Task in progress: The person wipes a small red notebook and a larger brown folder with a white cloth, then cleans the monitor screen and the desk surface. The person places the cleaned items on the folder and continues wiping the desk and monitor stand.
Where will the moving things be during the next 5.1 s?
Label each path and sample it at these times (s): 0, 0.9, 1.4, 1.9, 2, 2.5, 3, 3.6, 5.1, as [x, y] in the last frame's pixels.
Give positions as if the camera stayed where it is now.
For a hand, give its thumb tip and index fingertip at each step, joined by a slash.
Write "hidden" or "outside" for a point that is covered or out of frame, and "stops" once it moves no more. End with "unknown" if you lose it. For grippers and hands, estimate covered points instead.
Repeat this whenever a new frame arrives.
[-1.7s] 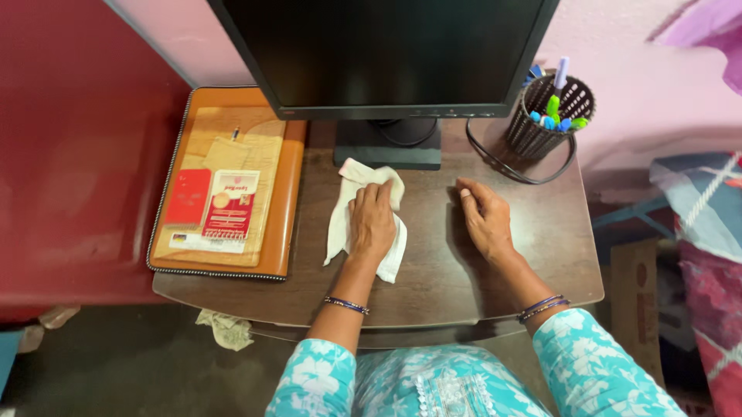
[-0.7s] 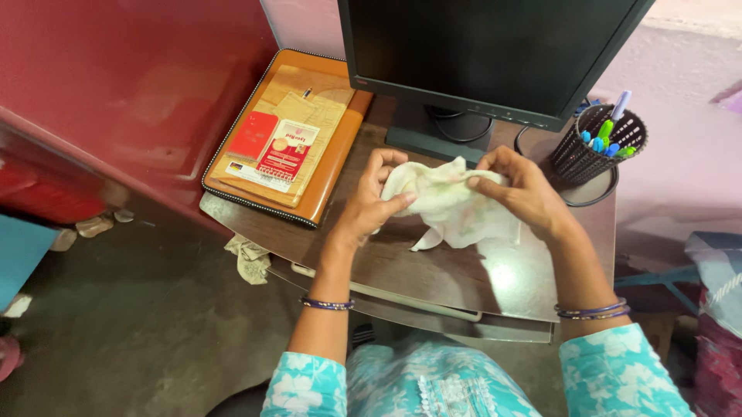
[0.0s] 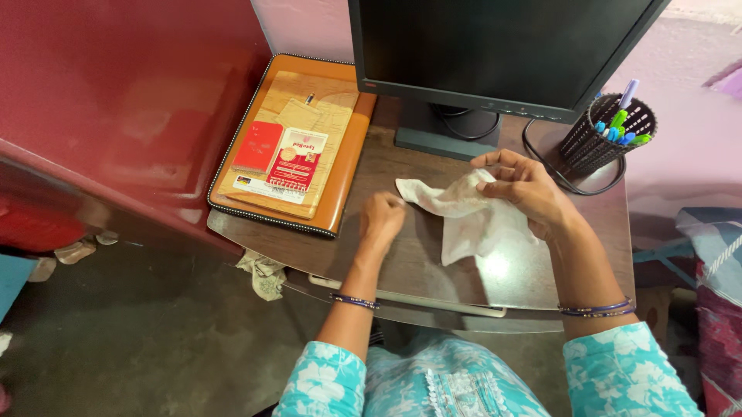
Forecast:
white floral cloth: [464, 208] [474, 190] [469, 178] [470, 160] [467, 158] [443, 214] [445, 211] [437, 209] [480, 210]
left hand: [398, 203]/[402, 200] [426, 174]/[403, 142] [408, 156]/[404, 132] [406, 147]/[409, 118] [400, 152]/[406, 127] [384, 207]/[380, 203] [393, 190]/[385, 185] [395, 192]/[382, 184] [485, 210]/[473, 178]
right hand: [481, 191]/[475, 168] [530, 162]/[530, 150] [526, 173]/[534, 141] [535, 153]/[538, 139] [530, 160]/[538, 151] [498, 218]/[501, 213] [491, 197]/[502, 193] [440, 224]/[448, 186] [484, 203]/[486, 177]

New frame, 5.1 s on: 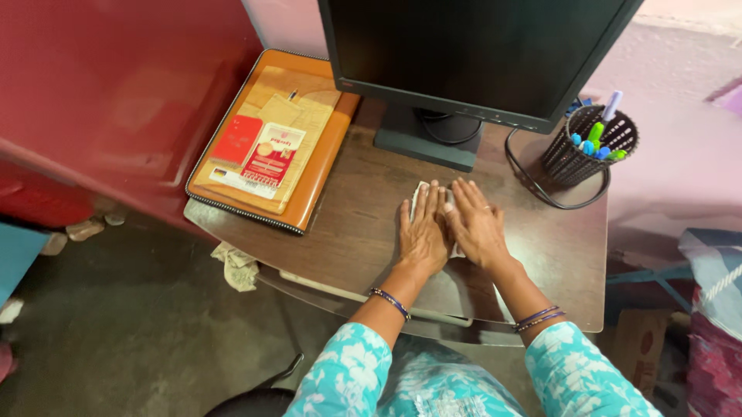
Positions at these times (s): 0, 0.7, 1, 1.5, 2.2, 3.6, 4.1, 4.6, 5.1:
white floral cloth: [445, 218] [437, 216] [437, 216] [437, 216] [437, 216] [428, 215] [312, 241] [225, 265] [226, 273]
crumpled beige rag: [236, 266] [236, 266] [236, 266] [230, 243] [276, 233] [348, 200] stops
left hand: [452, 218]/[441, 184] [311, 227]/[300, 204] [244, 250]/[223, 236] [266, 256]/[234, 231] [253, 233]/[250, 221] [413, 217]/[407, 206] [305, 222]/[310, 210] [216, 258]/[223, 232] [210, 271]/[227, 246]
right hand: [450, 211]/[455, 184] [341, 223]/[338, 201] [289, 245]/[281, 224] [279, 255]/[271, 235] [326, 233]/[319, 215] [444, 214]/[457, 198] [332, 246]/[318, 221] [256, 285]/[236, 257] [256, 309]/[246, 268]

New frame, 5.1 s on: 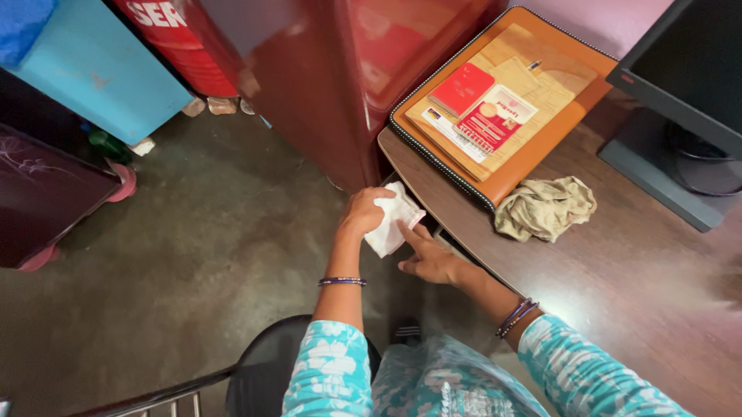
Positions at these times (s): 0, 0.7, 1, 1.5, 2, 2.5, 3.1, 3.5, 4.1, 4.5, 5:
white floral cloth: [394, 219] [401, 211] [396, 212] [385, 220] [385, 220] [385, 220] [377, 224] [377, 223] [390, 225] [393, 219] [382, 210]
sliding wooden keyboard tray: [470, 272] [470, 272] [482, 307] [515, 338] [512, 364] [498, 355] stops
left hand: [372, 209]/[395, 193] [392, 205]/[358, 194] [401, 213]/[376, 226] [441, 260]/[412, 249] [443, 299]/[408, 270] [435, 306]/[400, 275] [395, 248]/[388, 233] [392, 234]/[394, 227] [386, 214]/[374, 191] [392, 199]/[384, 187] [418, 224]/[389, 199]
right hand: [402, 266]/[401, 222] [413, 266]/[421, 224] [427, 281]/[425, 261] [470, 317]/[465, 290] [457, 352]/[450, 327] [447, 356]/[443, 335] [446, 317]/[434, 290] [445, 312]/[432, 278] [446, 305]/[432, 283] stops

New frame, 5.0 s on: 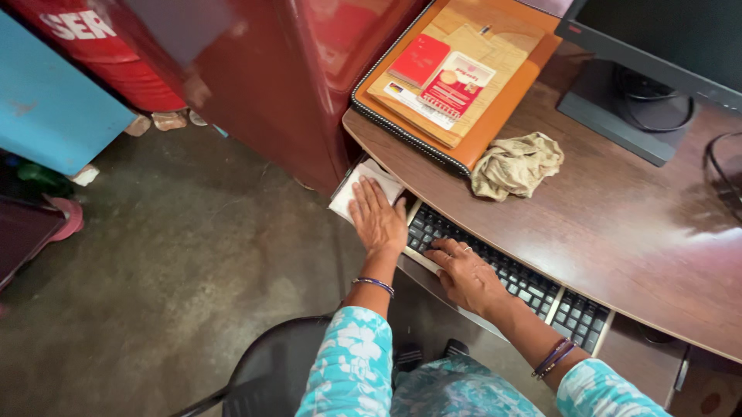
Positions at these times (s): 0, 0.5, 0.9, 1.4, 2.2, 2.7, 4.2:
crumpled beige rag: [516, 166] [516, 166] [531, 182] [575, 227] [572, 223] [613, 244] [585, 189]
left hand: [402, 199]/[369, 178] [467, 196]/[467, 165] [534, 201]/[538, 166] [592, 248]/[597, 219] [606, 232]/[590, 195] [638, 263]/[633, 227] [614, 197]/[601, 164]
right hand: [444, 275]/[427, 253] [525, 254]/[517, 233] [630, 275]/[636, 251] [690, 284]/[687, 265] [720, 278]/[720, 262] [711, 279]/[716, 256] [686, 250]/[689, 235]

